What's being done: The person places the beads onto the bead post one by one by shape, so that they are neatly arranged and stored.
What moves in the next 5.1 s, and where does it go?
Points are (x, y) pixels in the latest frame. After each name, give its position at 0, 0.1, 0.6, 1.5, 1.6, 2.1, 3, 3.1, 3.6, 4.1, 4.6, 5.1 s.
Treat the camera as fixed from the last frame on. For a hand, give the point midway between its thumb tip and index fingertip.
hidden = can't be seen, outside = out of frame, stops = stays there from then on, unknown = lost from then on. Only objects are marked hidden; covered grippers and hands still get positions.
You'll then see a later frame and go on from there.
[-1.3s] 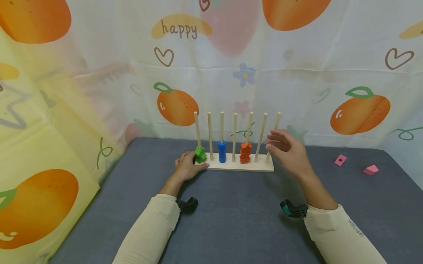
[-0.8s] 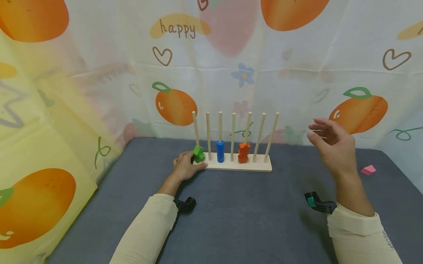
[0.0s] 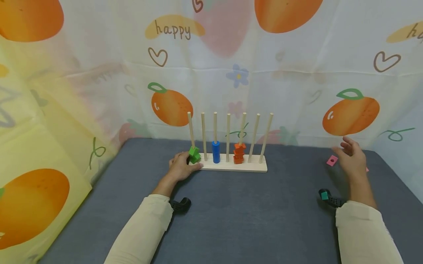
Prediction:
pink diamond-shaped bead: (332, 161) (332, 161) (329, 160) (329, 140) (331, 136) (322, 123) (285, 106) (281, 107) (271, 111) (268, 124) (265, 135) (263, 146)
right hand: (333, 140) (331, 144) (327, 158) (322, 137) (323, 134) (316, 121) (277, 104) (274, 104) (264, 111) (260, 124) (259, 136) (256, 145)

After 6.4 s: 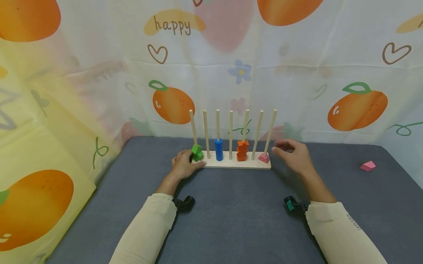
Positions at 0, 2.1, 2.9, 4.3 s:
pink diamond-shaped bead: (368, 166) (367, 167) (355, 146) (304, 101)
right hand: (269, 146) (353, 163) (351, 137) (297, 101)

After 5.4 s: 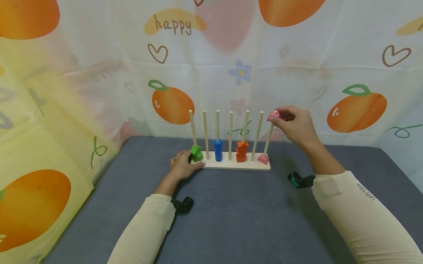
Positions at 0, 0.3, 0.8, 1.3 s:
pink diamond-shaped bead: (274, 115) (271, 122) (267, 135) hidden
right hand: (267, 116) (264, 123) (261, 134) unknown

